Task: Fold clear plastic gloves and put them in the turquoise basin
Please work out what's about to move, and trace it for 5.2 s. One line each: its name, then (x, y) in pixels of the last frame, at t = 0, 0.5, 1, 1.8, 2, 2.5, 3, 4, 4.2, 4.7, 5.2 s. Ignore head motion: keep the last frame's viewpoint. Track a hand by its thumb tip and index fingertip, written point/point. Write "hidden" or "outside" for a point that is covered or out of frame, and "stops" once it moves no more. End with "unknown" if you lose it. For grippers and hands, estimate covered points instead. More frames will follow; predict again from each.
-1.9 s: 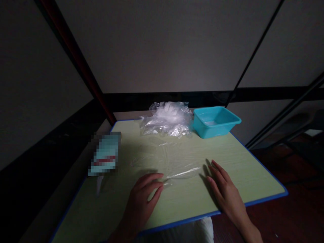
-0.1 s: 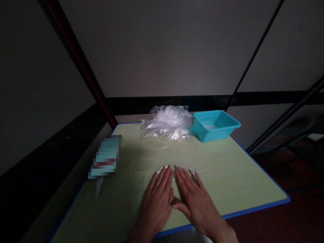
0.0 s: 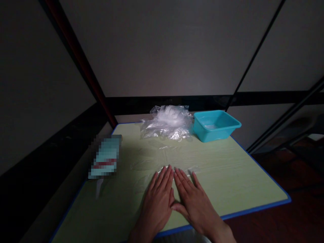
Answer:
clear plastic glove: (166, 164) (166, 163) (166, 163) (166, 164) (166, 165) (166, 166) (165, 170) stops
left hand: (170, 190)/(175, 172) (169, 190)/(176, 171) (170, 190)/(176, 172) (156, 188)/(159, 170) (156, 195)/(156, 175) (155, 199)/(156, 178) unknown
right hand: (173, 203)/(173, 174) (192, 191)/(196, 167) (187, 190)/(191, 167) (190, 188)/(194, 166) (194, 188)/(197, 168) (195, 192)/(198, 171) (195, 202)/(198, 178) (196, 195)/(198, 176) (196, 196)/(198, 176) (195, 196)/(198, 177) (195, 195)/(199, 174)

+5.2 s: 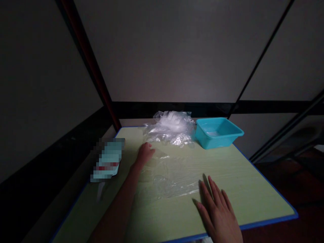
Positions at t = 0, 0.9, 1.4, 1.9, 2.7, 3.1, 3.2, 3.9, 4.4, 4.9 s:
left hand: (153, 150)/(152, 147) (154, 155)/(157, 154) (151, 173)/(154, 167) (165, 174)/(165, 160) (166, 177)/(166, 162) (165, 175)/(166, 161) (163, 174)/(165, 159) (142, 169)/(145, 155) (147, 165)/(147, 152) (159, 164)/(160, 152)
right hand: (197, 204)/(201, 182) (198, 203)/(202, 180) (190, 192)/(191, 171) (165, 178)/(167, 159) (164, 180)/(163, 160) (167, 178)/(167, 159) (170, 175)/(170, 157) (207, 195)/(196, 182) (209, 201)/(199, 189) (207, 200)/(198, 184)

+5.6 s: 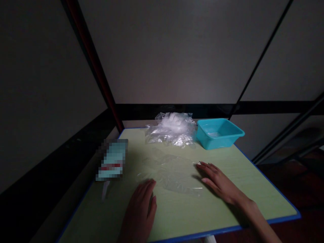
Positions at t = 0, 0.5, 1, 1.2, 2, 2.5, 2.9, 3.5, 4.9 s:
clear plastic glove: (171, 174) (175, 177) (175, 176) (177, 176) (171, 183) (171, 185) (172, 188) (173, 188) (174, 186)
left hand: (153, 196)/(157, 183) (149, 191)/(155, 176) (181, 210)/(191, 190) (204, 224)/(210, 201) (157, 234)/(172, 211) (165, 229)/(178, 214) (161, 208)/(170, 189) (171, 187)/(172, 170) (195, 230)/(196, 197)
right hand: (202, 181)/(196, 166) (202, 206)/(200, 184) (208, 198)/(205, 179) (211, 199)/(208, 179) (210, 205)/(205, 183) (200, 228)/(190, 208) (192, 218)/(181, 199) (174, 187)/(173, 164) (167, 161)/(165, 151)

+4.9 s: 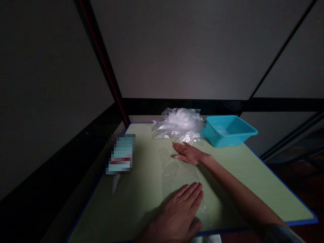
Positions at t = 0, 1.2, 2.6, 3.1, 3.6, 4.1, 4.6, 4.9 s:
left hand: (206, 227)/(206, 194) (203, 225)/(204, 196) (205, 227)/(206, 194) (204, 227)/(206, 194) (206, 228)/(206, 194) (207, 232)/(211, 202) (184, 188)/(195, 183) (168, 152)/(181, 164)
right hand: (175, 157)/(172, 147) (155, 163)/(156, 149) (186, 157)/(184, 145) (198, 170)/(188, 161) (197, 186)/(188, 175) unknown

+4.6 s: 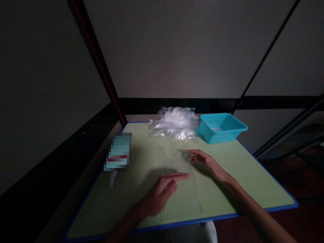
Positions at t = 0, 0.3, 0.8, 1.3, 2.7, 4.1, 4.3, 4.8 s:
clear plastic glove: (178, 178) (178, 178) (177, 176) (178, 178) (176, 177) (173, 165) (174, 161) (173, 159)
left hand: (177, 180)/(188, 176) (163, 148)/(176, 159) (164, 151)/(176, 160) (150, 144)/(168, 154) (159, 148)/(174, 162) (158, 148)/(174, 163) (161, 150)/(173, 159) (166, 152)/(169, 150)
right hand: (206, 160)/(189, 153) (197, 153)/(187, 158) (190, 160)/(188, 165) (193, 168)/(197, 172) (206, 215)/(208, 218) (189, 154)/(190, 157) (189, 148)/(190, 151) (185, 143)/(187, 146)

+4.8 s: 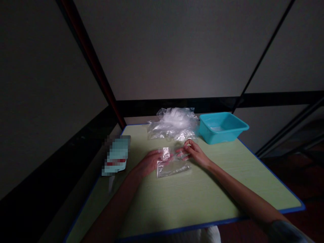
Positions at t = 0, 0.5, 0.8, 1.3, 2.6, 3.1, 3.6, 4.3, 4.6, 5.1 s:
left hand: (165, 155)/(169, 152) (165, 147)/(170, 147) (165, 146)/(170, 146) (163, 146)/(167, 141) (158, 147)/(158, 149) (162, 146)/(161, 146) (161, 148)/(159, 139) (161, 154)/(165, 147) (161, 155)/(164, 146) (174, 173)/(174, 157)
right hand: (184, 145)/(186, 148) (184, 143)/(187, 146) (184, 143)/(186, 146) (182, 149)/(186, 145) (184, 151)/(185, 147) (184, 151)/(185, 148) (184, 150)/(185, 149) (180, 156)/(176, 148) (180, 157)/(177, 148) (175, 179)/(170, 160)

